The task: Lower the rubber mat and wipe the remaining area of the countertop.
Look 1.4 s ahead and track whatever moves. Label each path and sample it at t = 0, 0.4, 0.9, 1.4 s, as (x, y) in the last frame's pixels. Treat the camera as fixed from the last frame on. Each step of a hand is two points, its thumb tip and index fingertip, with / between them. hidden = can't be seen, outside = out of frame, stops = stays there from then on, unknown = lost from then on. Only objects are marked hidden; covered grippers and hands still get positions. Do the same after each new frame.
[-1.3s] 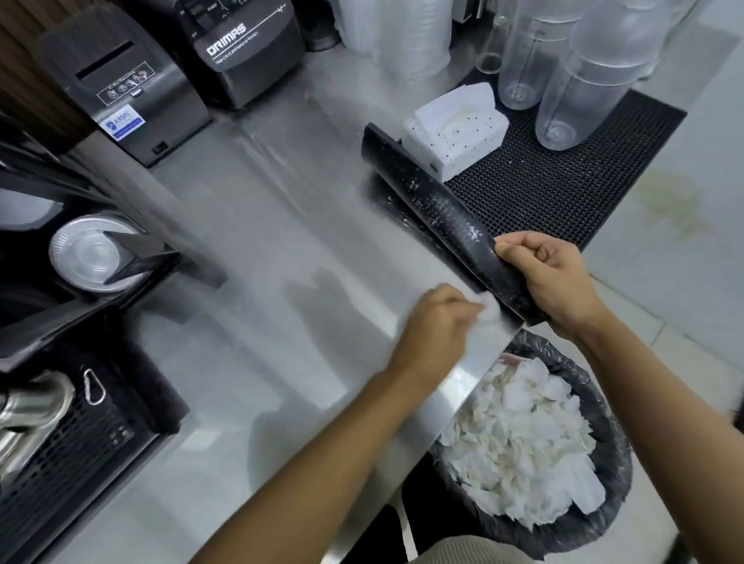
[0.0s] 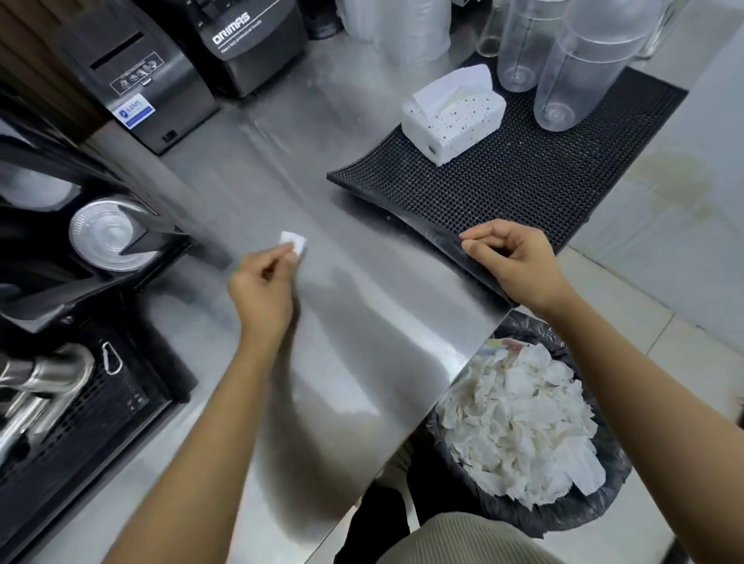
small folded white tissue: (292, 243) (400, 293) (374, 321) (363, 337)
left hand: (291, 256)/(291, 248) (398, 311)/(403, 297) (372, 337)/(371, 320) (356, 351)/(361, 344)
right hand: (465, 244)/(460, 243) (443, 286)/(447, 273) (566, 343)/(560, 358) (596, 404)/(588, 404)

